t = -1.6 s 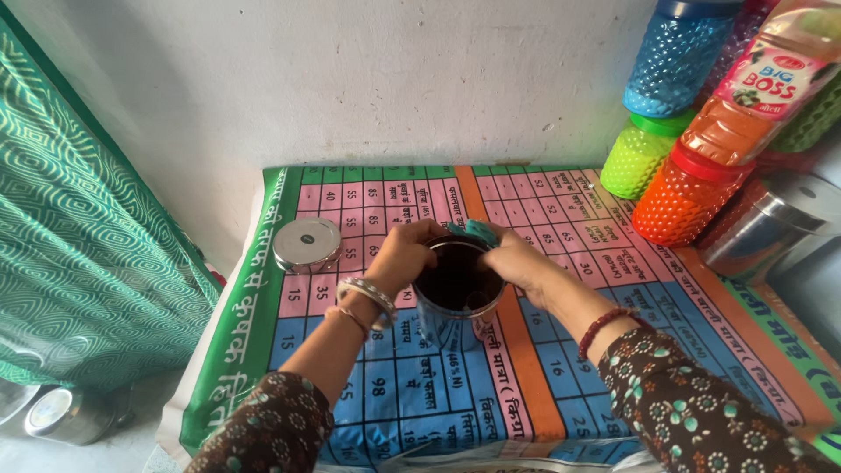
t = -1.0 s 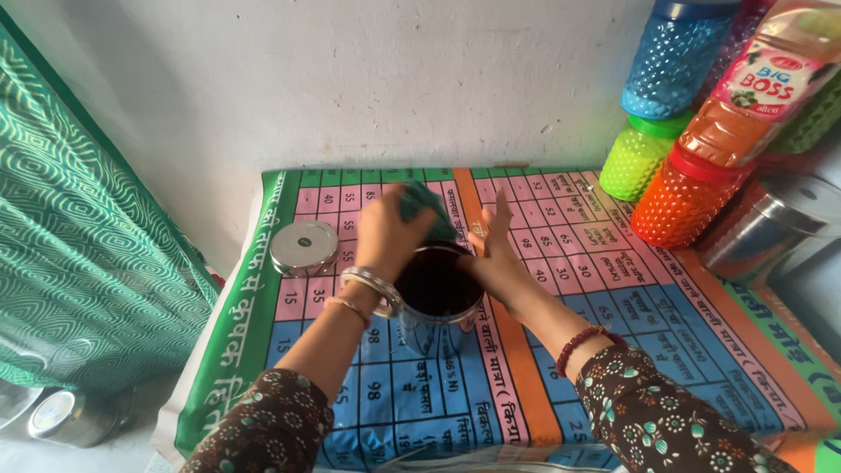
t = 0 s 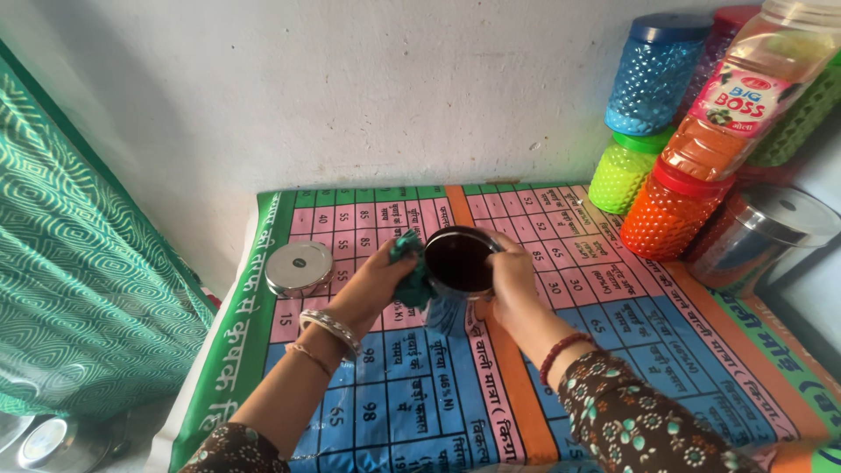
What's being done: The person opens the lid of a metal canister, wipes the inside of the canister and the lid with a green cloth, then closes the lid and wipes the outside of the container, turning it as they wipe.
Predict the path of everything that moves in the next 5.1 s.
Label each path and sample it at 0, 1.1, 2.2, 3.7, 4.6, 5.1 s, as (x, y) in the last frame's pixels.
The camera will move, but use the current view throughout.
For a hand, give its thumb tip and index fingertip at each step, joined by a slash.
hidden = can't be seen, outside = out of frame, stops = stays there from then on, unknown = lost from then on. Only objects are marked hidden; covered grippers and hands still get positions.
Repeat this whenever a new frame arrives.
steel canister: (460, 276) (475, 286) (491, 269) (485, 260) (484, 283) (477, 263)
green cloth: (411, 269) (445, 238) (462, 256) (447, 271) (436, 277) (427, 254)
left hand: (413, 256)/(423, 251) (451, 245)/(439, 234) (469, 274)/(452, 242) (453, 279)/(450, 248) (438, 268)/(433, 258) (452, 287)/(428, 242)
right hand: (487, 262)/(475, 229) (505, 264)/(488, 242) (500, 256)/(488, 240) (508, 268)/(495, 251) (506, 263)/(489, 237) (509, 246)/(491, 245)

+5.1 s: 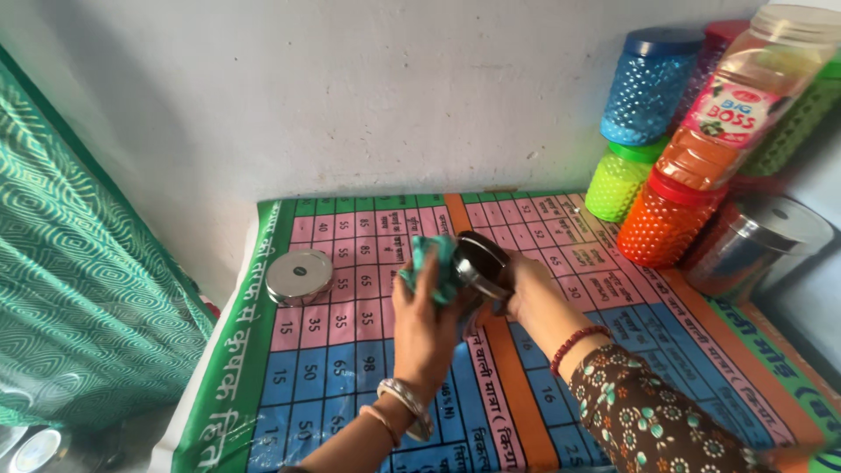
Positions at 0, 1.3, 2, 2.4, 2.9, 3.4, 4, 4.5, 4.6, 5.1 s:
steel canister: (480, 276) (468, 288) (454, 314) (445, 301) (475, 297) (450, 316) (455, 311) (465, 307) (486, 289) (440, 297)
green cloth: (432, 267) (455, 241) (467, 279) (423, 249) (440, 273) (426, 253) (435, 271) (434, 267) (461, 261) (401, 269)
left hand: (457, 301)/(433, 255) (475, 334)/(459, 230) (450, 294)/(492, 280) (428, 274)/(428, 249) (454, 306)/(448, 272) (432, 256)/(425, 271) (465, 351)/(458, 303) (456, 339)/(431, 261) (488, 350)/(462, 259) (415, 264)/(407, 258)
right hand: (512, 259)/(494, 258) (446, 287)/(471, 235) (472, 352)/(471, 273) (461, 349)/(474, 257) (463, 249)/(459, 248) (446, 269)/(448, 251) (455, 263)/(455, 249) (470, 245)/(469, 244) (485, 243)/(482, 235) (442, 286)/(450, 246)

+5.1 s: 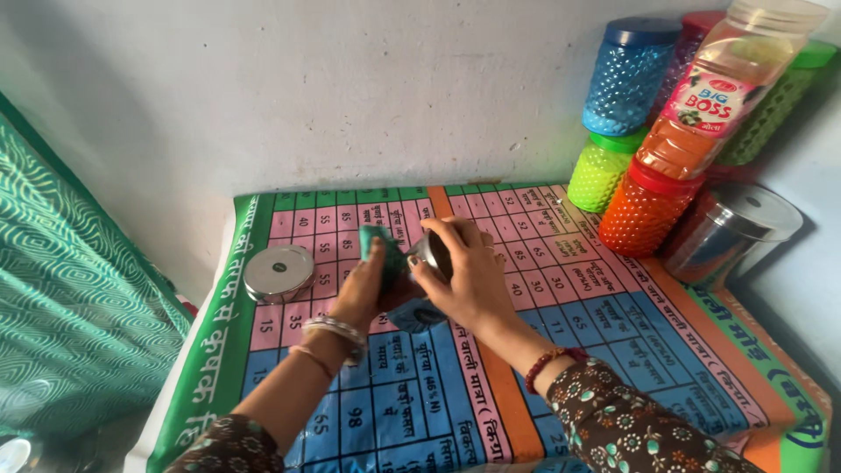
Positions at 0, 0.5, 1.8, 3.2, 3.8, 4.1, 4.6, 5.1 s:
steel canister: (420, 282) (402, 222) (422, 275) (394, 277) (407, 282) (409, 270) (407, 278) (405, 281)
green cloth: (382, 256) (359, 180) (393, 231) (405, 231) (407, 230) (428, 225) (418, 239) (418, 256)
left hand: (396, 251)/(388, 246) (329, 163)/(383, 173) (383, 244)/(390, 236) (399, 301)/(388, 220) (424, 292)/(409, 236) (425, 288)/(404, 218) (422, 263)/(403, 223) (395, 239)/(394, 225)
right hand: (422, 271)/(430, 231) (414, 208)/(423, 150) (398, 297)/(409, 217) (407, 249)/(417, 221) (406, 238)/(414, 216) (437, 234)/(436, 231) (445, 228)/(417, 236) (433, 242)/(426, 241)

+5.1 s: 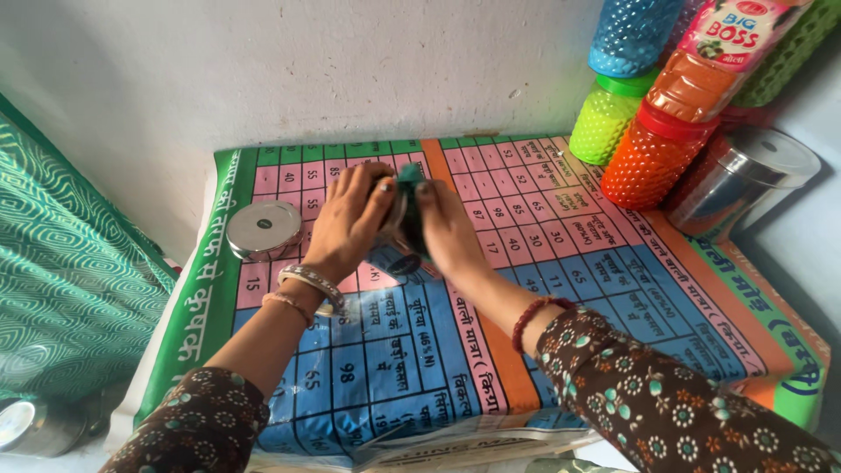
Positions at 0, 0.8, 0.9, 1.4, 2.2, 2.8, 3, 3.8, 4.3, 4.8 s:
steel canister: (397, 234) (411, 237) (418, 238) (414, 154) (439, 153) (378, 164) (379, 188) (431, 204) (408, 186) (408, 202)
green cloth: (411, 208) (461, 262) (462, 255) (440, 229) (456, 226) (415, 175) (402, 150) (464, 248) (443, 250) (459, 226)
left hand: (386, 188)/(385, 174) (434, 212)/(412, 187) (438, 246)/(415, 182) (412, 184)/(392, 93) (431, 161)/(405, 74) (395, 172)/(356, 98) (393, 205)/(371, 116) (432, 242)/(440, 113) (416, 161)/(401, 120) (363, 193)/(377, 187)
right hand: (426, 192)/(419, 192) (448, 225)/(437, 256) (451, 222)/(436, 238) (446, 190)/(425, 194) (483, 144)/(445, 136) (399, 224)/(409, 156) (416, 189)/(402, 138) (451, 172)/(430, 181) (451, 176)/(411, 203) (468, 191)/(449, 188)

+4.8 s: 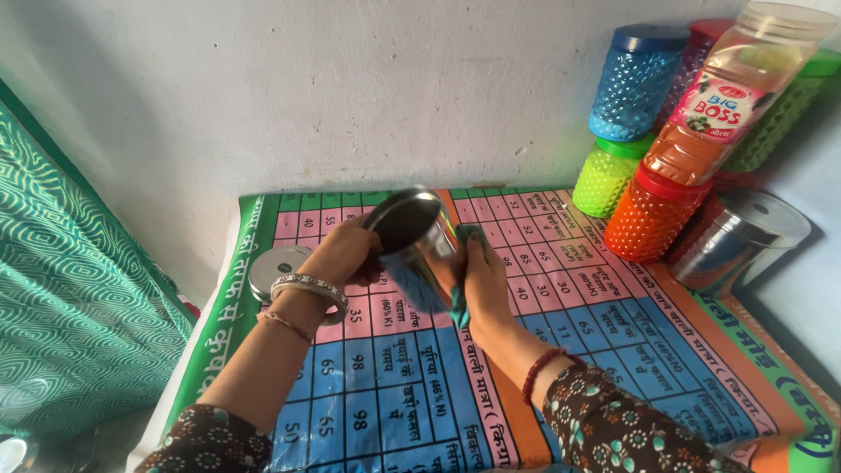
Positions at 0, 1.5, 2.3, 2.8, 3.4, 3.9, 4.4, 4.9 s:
steel canister: (418, 250) (437, 197) (421, 259) (368, 219) (433, 251) (427, 226) (437, 260) (432, 283)
green cloth: (465, 273) (475, 275) (474, 288) (394, 254) (466, 222) (463, 286) (470, 303) (448, 254)
left hand: (377, 240)/(390, 235) (386, 186)/(406, 171) (431, 286)/(436, 201) (397, 198)/(342, 186) (457, 222)/(409, 198) (458, 217)/(422, 168) (471, 260)/(444, 202) (449, 312)/(428, 213)
right hand: (474, 241)/(456, 237) (498, 187)/(443, 187) (451, 244)/(440, 262) (371, 330)/(373, 264) (472, 217)/(464, 217) (467, 220)/(437, 241) (461, 217)/(445, 235) (448, 254)/(452, 238)

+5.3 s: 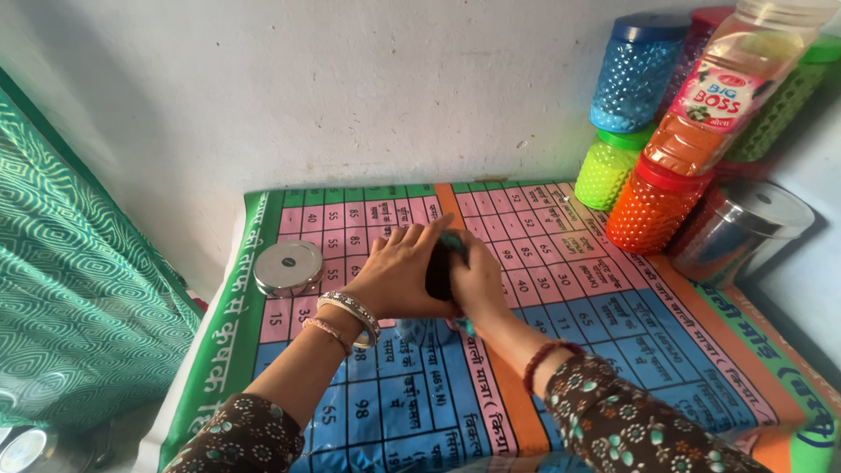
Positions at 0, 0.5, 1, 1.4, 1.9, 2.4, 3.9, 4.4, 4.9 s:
green cloth: (455, 248) (386, 201) (264, 276) (270, 269) (309, 248) (343, 186) (512, 203) (482, 148) (494, 137)
round steel lid: (288, 268) (288, 267) (288, 266) (296, 265) (326, 274) (404, 214) (513, 165) (465, 169) (477, 163)
left hand: (457, 319)/(447, 216) (391, 216)/(397, 162) (258, 276)/(261, 250) (285, 266)/(279, 254) (329, 255)/(326, 248) (363, 159)/(373, 158) (478, 229)/(504, 209) (432, 161)/(468, 131) (475, 172)/(495, 128)
right hand: (458, 251)/(447, 234) (408, 158)/(380, 177) (304, 250)/(319, 258) (310, 244)/(342, 246) (335, 257)/(339, 256) (438, 173)/(409, 187) (553, 60)/(481, 116) (492, 65)/(428, 111) (501, 57)/(441, 95)

